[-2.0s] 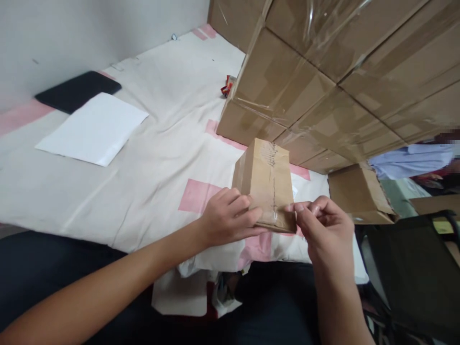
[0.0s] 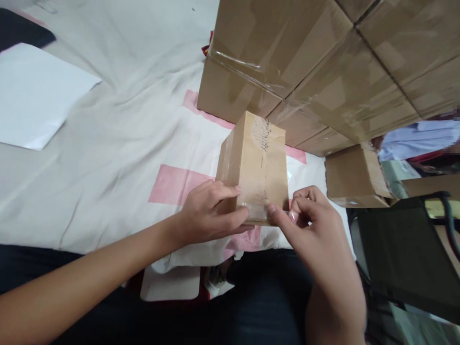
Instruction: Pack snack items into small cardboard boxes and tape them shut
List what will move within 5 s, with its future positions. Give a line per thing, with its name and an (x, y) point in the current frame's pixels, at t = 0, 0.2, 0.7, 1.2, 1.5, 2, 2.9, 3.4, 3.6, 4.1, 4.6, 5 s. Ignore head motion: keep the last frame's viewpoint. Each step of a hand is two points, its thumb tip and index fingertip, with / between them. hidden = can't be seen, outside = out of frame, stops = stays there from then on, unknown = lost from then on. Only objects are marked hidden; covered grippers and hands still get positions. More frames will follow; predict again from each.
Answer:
cardboard box with torn top seam: (255, 170) (256, 170) (255, 170) (256, 170) (245, 162) (246, 167) (229, 152) (229, 146) (229, 144) (228, 150) stops
sheet of blue-bordered labels: hidden hidden hidden hidden (278, 176) (275, 177) (297, 175) (251, 208) (238, 214) (230, 222) (238, 231) (237, 220)
left hand: (251, 223)/(243, 213) (251, 221)/(246, 213) (248, 220)/(243, 212) (247, 221)/(241, 213) (213, 209)/(213, 198) (255, 235)/(261, 240) (188, 174)/(181, 168) unknown
right hand: (271, 206)/(298, 229) (268, 207)/(298, 227) (281, 199)/(320, 217) (280, 212)/(272, 190) (302, 175)/(309, 169) (281, 180)/(283, 171) (302, 189)/(298, 192) (262, 238)/(249, 229) (249, 243)/(237, 235) (240, 253)/(234, 247) (222, 255)/(221, 257) (213, 259)/(212, 263)

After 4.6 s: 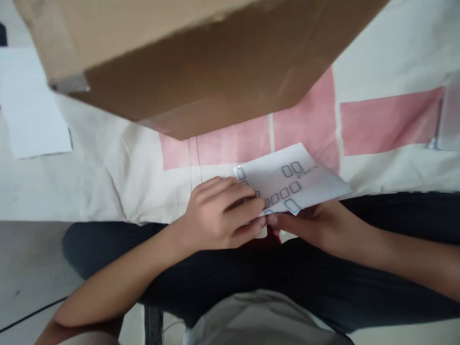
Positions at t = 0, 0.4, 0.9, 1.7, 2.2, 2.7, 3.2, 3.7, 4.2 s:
sheet of blue-bordered labels: (289, 182) (278, 168) (358, 165) (413, 69) stops
small white label sticker: hidden hidden (236, 181) (238, 199) (244, 200) (237, 193) (237, 190) (277, 131) (314, 78)
left hand: (259, 219)/(258, 211) (230, 192)/(232, 195) (227, 180)/(226, 180) (232, 196)/(225, 200) (237, 196)/(236, 198) (233, 197)/(231, 196) (229, 186)/(223, 181) unknown
right hand: (265, 220)/(265, 221) (254, 223)/(256, 225) (375, 127)/(369, 138) (284, 147)/(281, 157) (291, 165)/(286, 169) (315, 112)/(318, 120) (257, 173)/(258, 168) (333, 64)/(326, 71) (330, 79)/(337, 38)

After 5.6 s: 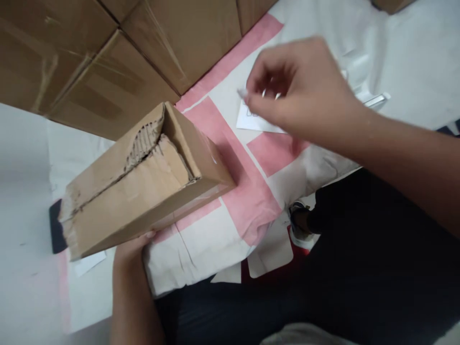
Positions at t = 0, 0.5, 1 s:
small white label sticker: (243, 95) (202, 153) (203, 153)
right hand: (248, 115)/(245, 116) (286, 253)/(272, 254) (238, 177)/(206, 163)

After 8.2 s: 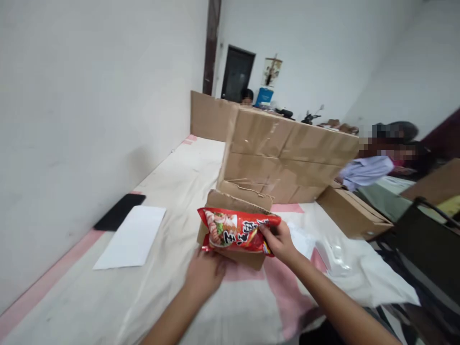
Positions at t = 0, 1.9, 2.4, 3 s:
cardboard box with notched flaps: (236, 222) (265, 231) (290, 262) (301, 281)
red snack packet: (239, 232) outside (279, 307) (276, 278)
left hand: (223, 265)/(223, 262) (250, 262)/(255, 263) (289, 300)/(290, 299) (298, 333)/(303, 329)
right hand: (261, 226)/(257, 229) (291, 335)/(273, 316) unknown

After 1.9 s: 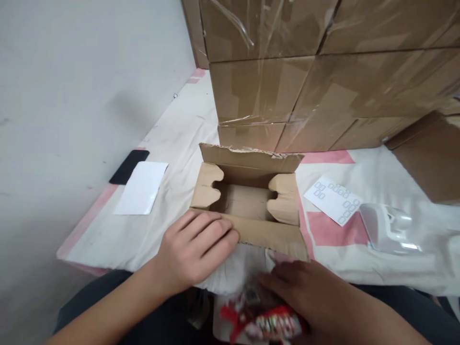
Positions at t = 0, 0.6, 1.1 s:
cardboard box with notched flaps: (248, 199) (281, 256) (306, 269)
red snack packet: (262, 321) (269, 280) (274, 248)
left hand: (227, 235)/(233, 237) (272, 297)/(274, 296) (278, 333)/(287, 333)

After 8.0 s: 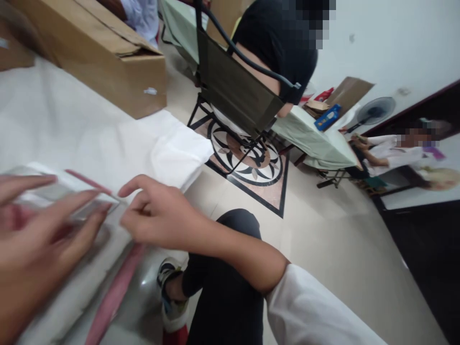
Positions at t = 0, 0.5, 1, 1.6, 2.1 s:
strip of clear tape: (115, 198) (98, 215) (95, 216) (79, 216) (86, 217)
right hand: (118, 226)/(122, 202) (117, 227)/(119, 206) (86, 220)/(109, 226) (55, 222)/(114, 226) (70, 226)/(120, 228)

